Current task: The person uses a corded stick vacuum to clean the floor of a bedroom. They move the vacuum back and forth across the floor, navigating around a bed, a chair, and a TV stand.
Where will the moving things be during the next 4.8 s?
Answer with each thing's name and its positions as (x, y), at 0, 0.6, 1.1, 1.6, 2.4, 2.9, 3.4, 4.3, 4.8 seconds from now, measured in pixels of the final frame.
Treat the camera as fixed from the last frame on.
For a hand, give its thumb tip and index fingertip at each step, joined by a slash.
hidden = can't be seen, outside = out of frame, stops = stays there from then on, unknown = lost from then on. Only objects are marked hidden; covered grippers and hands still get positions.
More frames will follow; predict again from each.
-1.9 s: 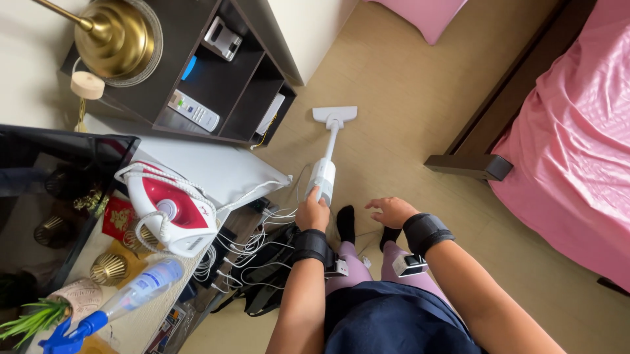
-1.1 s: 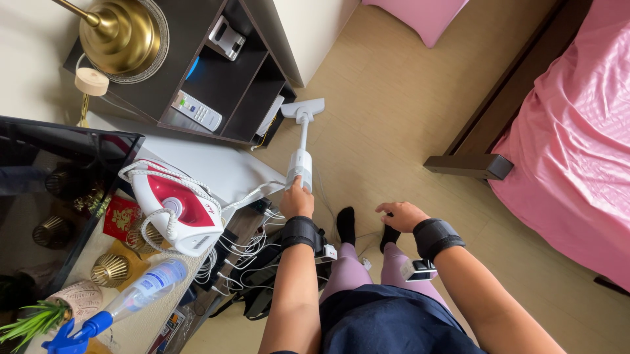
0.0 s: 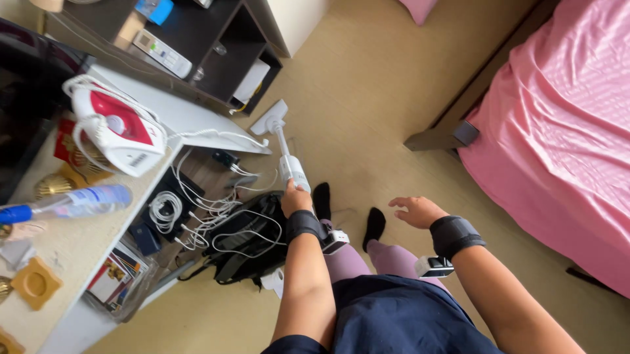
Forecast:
white corded stick vacuum: (290, 167) (317, 202) (303, 230) (324, 185) (340, 168) (272, 234) (276, 223) (306, 216) (358, 164)
left hand: (297, 186)/(291, 178) (316, 236)/(314, 214) (293, 265)/(299, 248) (317, 214)/(318, 202) (330, 196)/(333, 183) (259, 263)/(248, 250) (268, 251)/(259, 240) (293, 243)/(288, 232) (345, 191)/(342, 181)
right hand: (396, 213)/(390, 203) (390, 234)/(384, 225) (372, 250)/(369, 241) (375, 272)/(372, 261) (391, 278)/(390, 269) (371, 265)/(367, 255) (366, 271)/(362, 260) (385, 258)/(384, 249) (423, 226)/(421, 219)

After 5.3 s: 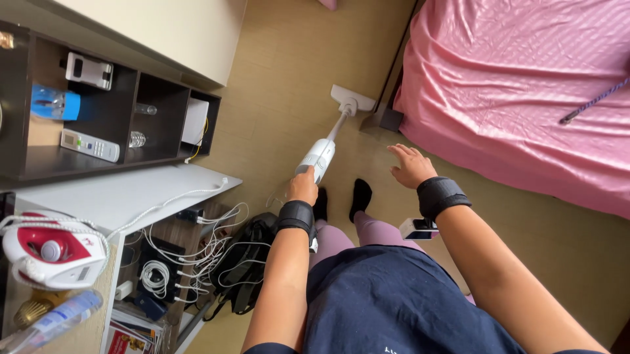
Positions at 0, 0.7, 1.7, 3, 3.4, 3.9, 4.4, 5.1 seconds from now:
white corded stick vacuum: (321, 153) (324, 93) (300, 114) (339, 79) (360, 40) (355, 28) (299, 103) (295, 107)
left hand: (313, 183)/(312, 173) (321, 129)/(316, 114) (278, 152)/(281, 131) (319, 115)/(312, 109) (341, 73)/(334, 69) (336, 60)/(326, 53) (279, 130)/(271, 130) (284, 132)/(273, 135)
right hand: (392, 170)/(390, 146) (373, 138)/(386, 116) (370, 135)/(383, 115) (379, 131)/(382, 110) (382, 132)/(384, 110) (382, 133)/(384, 113) (378, 133)/(382, 114) (371, 137)/(383, 117)

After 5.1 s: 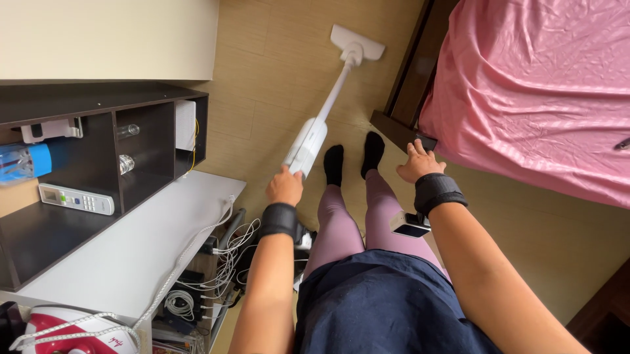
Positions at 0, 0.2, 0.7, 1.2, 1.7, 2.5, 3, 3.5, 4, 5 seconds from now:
white corded stick vacuum: (310, 139) (324, 109) (295, 162) (273, 196) (278, 123) (258, 231) (245, 163) (249, 115) (283, 163) (286, 165)
left hand: (300, 172)/(287, 172) (316, 151)/(309, 132) (287, 206)/(285, 189) (267, 244)/(264, 227) (281, 163)/(277, 147) (263, 274)/(257, 260) (263, 199)/(244, 185) (264, 152)/(248, 132) (274, 207)/(278, 186) (278, 205)/(281, 185)
right hand: (400, 170)/(411, 142) (401, 172)/(411, 143) (398, 167)/(405, 142) (362, 173)/(361, 154) (363, 179)/(360, 160) (341, 179)/(336, 162) (356, 178)/(353, 163) (380, 176)/(379, 162) (364, 165)/(361, 148) (387, 173)/(385, 160)

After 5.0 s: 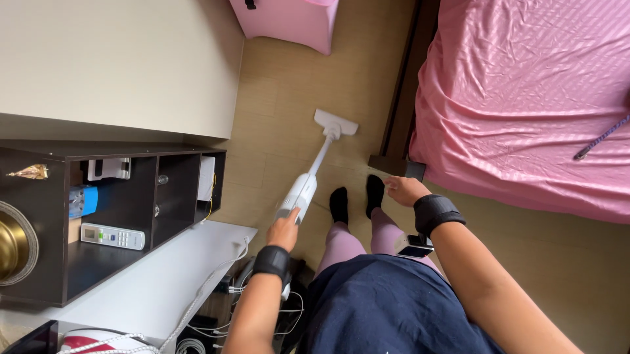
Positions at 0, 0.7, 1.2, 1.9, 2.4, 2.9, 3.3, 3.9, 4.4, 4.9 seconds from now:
white corded stick vacuum: (302, 190) (342, 194) (364, 292) outside (421, 307) (465, 253) (453, 294) (407, 339) (460, 292) (537, 281)
left hand: (296, 225)/(298, 208) (336, 227)/(336, 206) (364, 332)/(356, 309) outside (409, 340)/(415, 323) (459, 282)/(449, 264) (448, 326)/(435, 312) outside (445, 329)/(448, 324) (535, 324)/(522, 298)
right hand: (389, 191)/(386, 182) (444, 230)/(440, 218) (473, 275)/(467, 263) (454, 331)/(448, 318) (520, 336)/(512, 321) (580, 340)/(570, 326) (571, 334)/(562, 321) (544, 349)/(535, 334) (579, 353)/(570, 338) (588, 344)/(576, 329)

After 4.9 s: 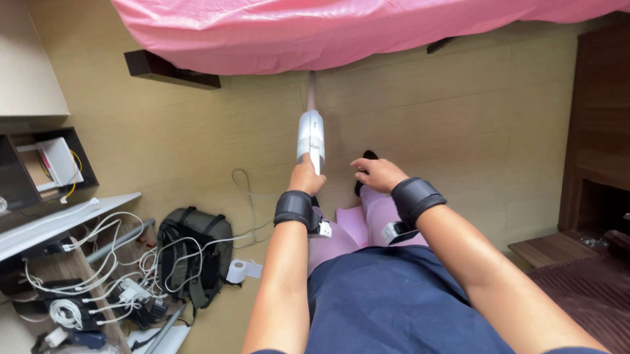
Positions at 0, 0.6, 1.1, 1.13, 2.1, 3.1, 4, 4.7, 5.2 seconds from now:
white corded stick vacuum: (311, 130) (333, 131) (350, 135) (351, 134) (418, 174) (448, 149) (467, 143) (476, 136) (499, 132)
left hand: (320, 177)/(305, 154) (346, 183)/(336, 161) (369, 183)/(365, 148) (369, 182)/(367, 148) (351, 174)/(365, 164) (417, 164)/(427, 155) (477, 180)/(483, 178) (488, 178)/(489, 178) (495, 174)/(502, 173)
right hand: (358, 176)/(354, 166) (343, 188)/(340, 163) (362, 188)/(370, 157) (361, 186)/(370, 156) (445, 218)/(456, 211) (470, 198)/(478, 182) (474, 197)/(484, 190) (487, 193)/(494, 188) (492, 184)/(501, 185)

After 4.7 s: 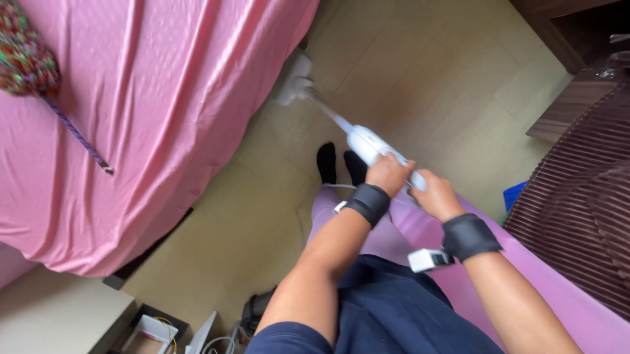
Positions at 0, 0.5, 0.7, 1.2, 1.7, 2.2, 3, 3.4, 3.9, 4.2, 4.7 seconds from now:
white corded stick vacuum: (365, 144) (382, 122) (384, 116) (403, 80) (410, 43) outside outside outside outside (453, 1) (479, 18)
left hand: (404, 170)/(407, 166) (407, 162)/(415, 154) (415, 152)/(428, 143) (418, 125)/(426, 113) (418, 100)/(430, 76) (399, 70)/(420, 36) (410, 19)/outside (430, 31)/outside (441, 62)/(458, 24) (448, 80)/(467, 42) (470, 93)/(498, 59)
right hand: (409, 190)/(415, 177) (407, 178)/(420, 167) (417, 170)/(429, 158) (416, 138)/(425, 123) (418, 107)/(425, 88) (406, 69)/(413, 46) (417, 16)/outside (425, 26)/(432, 13) (441, 56)/(450, 42) (449, 72)/(458, 60) (481, 89)/(491, 74)

